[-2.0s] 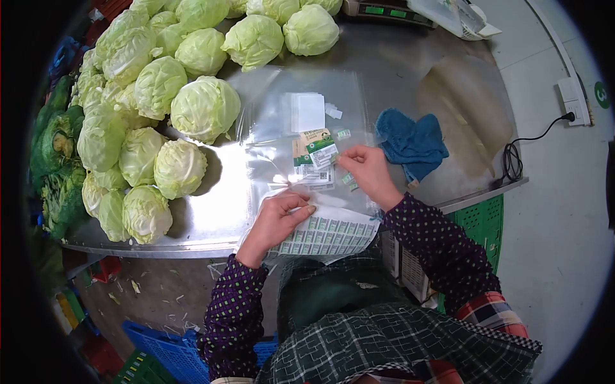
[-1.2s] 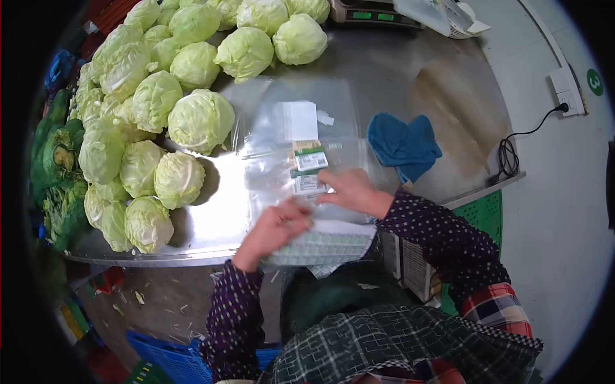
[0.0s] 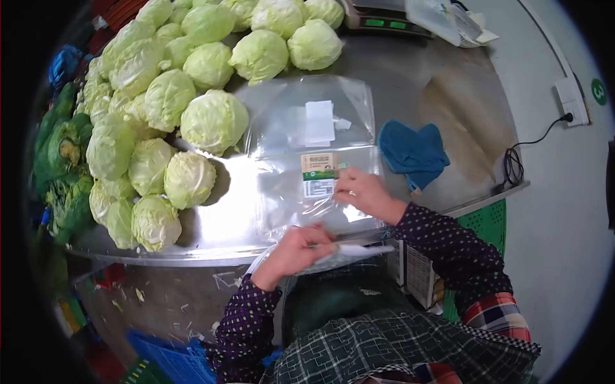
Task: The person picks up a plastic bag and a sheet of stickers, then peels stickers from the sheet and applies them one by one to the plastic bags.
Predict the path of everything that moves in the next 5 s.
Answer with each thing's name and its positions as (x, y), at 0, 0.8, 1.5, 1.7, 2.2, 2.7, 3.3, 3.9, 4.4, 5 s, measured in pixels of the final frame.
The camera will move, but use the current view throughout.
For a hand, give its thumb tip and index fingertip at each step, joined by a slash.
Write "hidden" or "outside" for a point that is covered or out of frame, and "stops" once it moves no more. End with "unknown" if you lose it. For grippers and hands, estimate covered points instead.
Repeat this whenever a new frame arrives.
sheet of green stickers: (341, 254) (344, 255) (338, 246) (329, 234) (331, 235) (340, 245) (332, 235) (321, 231) (320, 236) (328, 243)
clear labeled plastic bag: hidden (316, 187) (314, 123) hidden hidden hidden hidden hidden hidden hidden
left hand: (330, 245)/(328, 246) (337, 253)/(337, 251) (326, 225)/(322, 228) (312, 213)/(313, 214) (271, 215)/(274, 220) (296, 242)/(300, 239) (267, 233)/(272, 227) (244, 222)/(242, 215) (239, 230)/(236, 223) (261, 232)/(257, 222)
right hand: (337, 202)/(339, 191) (333, 200)/(335, 187) (343, 125)/(347, 111) (347, 210)/(345, 192) (365, 214)/(358, 202) (350, 215)/(340, 199) (354, 208)/(347, 200) (379, 194)/(374, 195) (377, 206)/(376, 202) (378, 217)/(373, 206)

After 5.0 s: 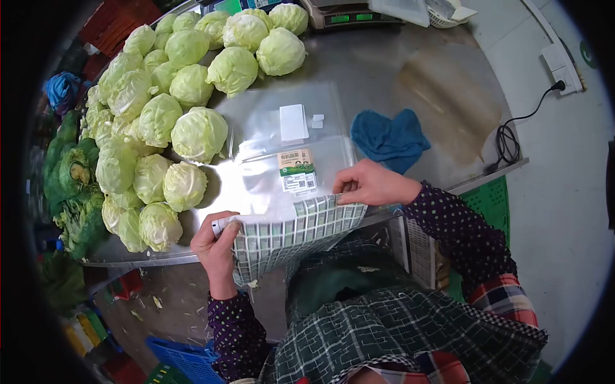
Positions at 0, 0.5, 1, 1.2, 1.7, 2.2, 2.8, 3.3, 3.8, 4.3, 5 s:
sheet of green stickers: (293, 230) (274, 254) (280, 241) (277, 240) (305, 247) (304, 244) (309, 251) (307, 243) (310, 242) (304, 241) (297, 230)
clear labeled plastic bag: (296, 177) (296, 177) (296, 177) (296, 177) (294, 181) (275, 122) hidden hidden hidden hidden hidden
left hand: (234, 223)/(230, 215) (229, 226)/(229, 223) (233, 200)/(235, 199) (229, 200)/(231, 200) (281, 227)/(279, 222) (296, 226)/(283, 228) (305, 241)/(296, 238) (301, 232)/(292, 232) (304, 227)/(298, 226) (301, 228)/(297, 226) (262, 202)/(264, 200)
right hand: (341, 204)/(337, 194) (327, 220)/(325, 215) (329, 211)/(326, 208) (325, 212)/(323, 210) (314, 189)/(327, 176) (331, 99)/(332, 96) (313, 188)/(314, 184) (322, 165)/(331, 147) (320, 118)/(321, 112) (321, 187)/(323, 165) (322, 189)/(323, 175)

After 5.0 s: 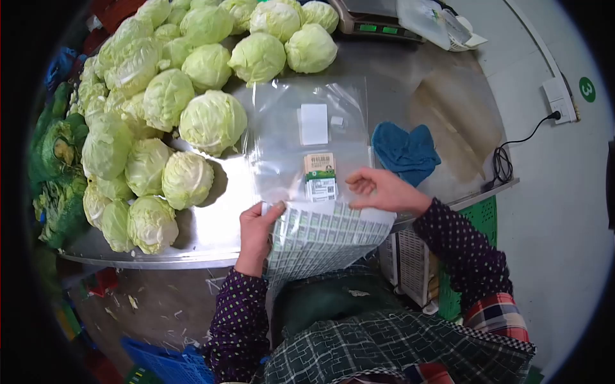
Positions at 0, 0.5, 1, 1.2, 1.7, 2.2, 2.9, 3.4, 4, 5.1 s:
sheet of green stickers: (322, 237) (318, 238) (319, 240) (319, 244) (315, 240) (318, 240) (336, 272) (341, 256) (344, 256) (348, 259)
clear labeled plastic bag: (315, 182) (315, 182) (320, 172) (318, 171) (318, 169) (311, 162) hidden hidden hidden hidden
left hand: (282, 205)/(284, 204) (276, 212)/(276, 206) (282, 210)/(282, 206) (279, 205)/(278, 203) (276, 202)/(277, 197) (277, 204)/(276, 206) (320, 243)/(310, 241) (316, 226)/(301, 233) (318, 226)/(298, 233) (324, 236)/(310, 237)
right hand: (353, 195)/(354, 181) (359, 225)/(354, 210) (345, 219)/(341, 209) (342, 213)/(340, 203) (334, 206)/(335, 198) (337, 162)/(337, 162) (331, 199)/(334, 191) (340, 167)/(344, 165) (332, 179)/(333, 168) (367, 99)/(368, 104)

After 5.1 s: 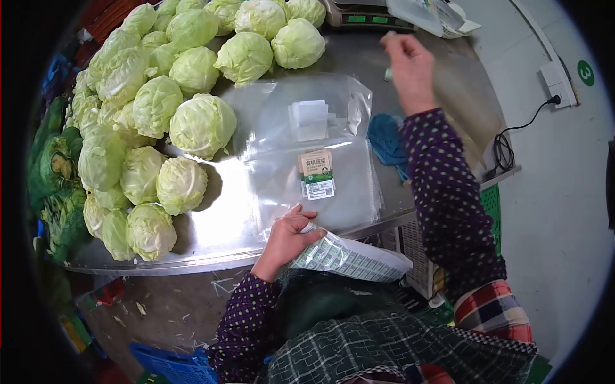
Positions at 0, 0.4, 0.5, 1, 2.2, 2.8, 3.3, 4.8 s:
sheet of green stickers: (346, 257) (346, 254) (340, 255) (339, 244) (315, 232) (302, 237) (301, 241) (322, 245)
left hand: (321, 235)/(307, 236) (319, 233)/(312, 230) (321, 238)/(314, 237) (313, 220)/(313, 216) (248, 210)/(248, 201) (244, 208)/(244, 204) (250, 199)/(251, 198) (304, 235)/(304, 225)
right hand: (355, 91)/(357, 96) (335, 188)/(341, 165) (327, 200)/(330, 184) (299, 143)/(297, 132) (368, 198)/(368, 190) (362, 212)/(361, 205) (345, 205)/(342, 194) (335, 164)/(342, 155)

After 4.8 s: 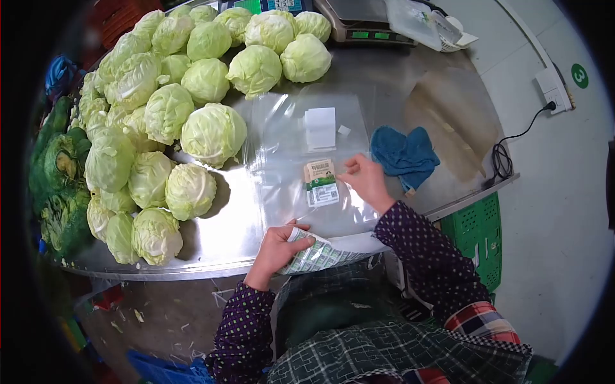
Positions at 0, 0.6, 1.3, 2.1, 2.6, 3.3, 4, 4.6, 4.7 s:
sheet of green stickers: (329, 252) (337, 253) (339, 260) (333, 264) (325, 246) (326, 252) (331, 249) (342, 248) (343, 250)
clear labeled plastic bag: hidden hidden hidden hidden (312, 191) (312, 191) (311, 194) (307, 132) hidden
left hand: (311, 242)/(311, 233) (315, 241)/(316, 232) (329, 256)/(329, 249) (323, 253)/(325, 246) (284, 218)/(284, 212) (290, 215)/(290, 213) (315, 246)/(315, 236) (320, 242)/(317, 237) (319, 240)/(317, 233)
right hand: (341, 174)/(348, 165) (364, 118)/(364, 115) (339, 206)/(333, 195) (332, 209)/(332, 201) (347, 215)/(345, 199) (339, 217)/(342, 211) (329, 215)/(337, 203) (371, 125)/(374, 124) (363, 126)/(368, 122)

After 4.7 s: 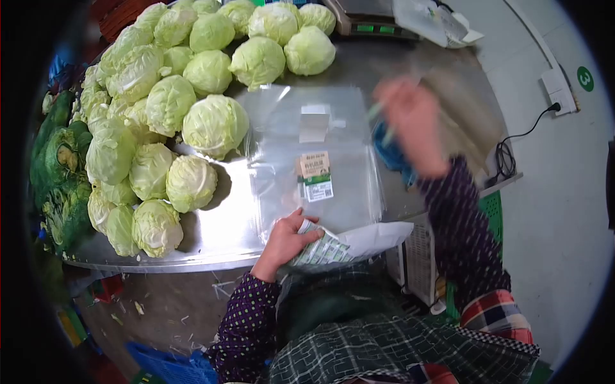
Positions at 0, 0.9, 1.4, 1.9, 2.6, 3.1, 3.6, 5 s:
sheet of green stickers: (344, 244) (338, 257) (349, 265) (336, 251) (336, 237) (334, 241) (339, 246) (344, 238)
left hand: (320, 234)/(318, 227) (321, 234)/(317, 230) (327, 250)/(325, 241) (318, 233)/(316, 229) (303, 209)/(305, 209) (300, 205)/(289, 223) (303, 202)/(305, 217) (317, 226)/(307, 236)
right hand: (367, 119)/(372, 115) (345, 151)/(350, 143) (329, 202)/(332, 193) (335, 172)/(341, 149) (347, 162)/(345, 152) (336, 210)/(332, 199) (320, 211)/(320, 204) (370, 113)/(365, 114)

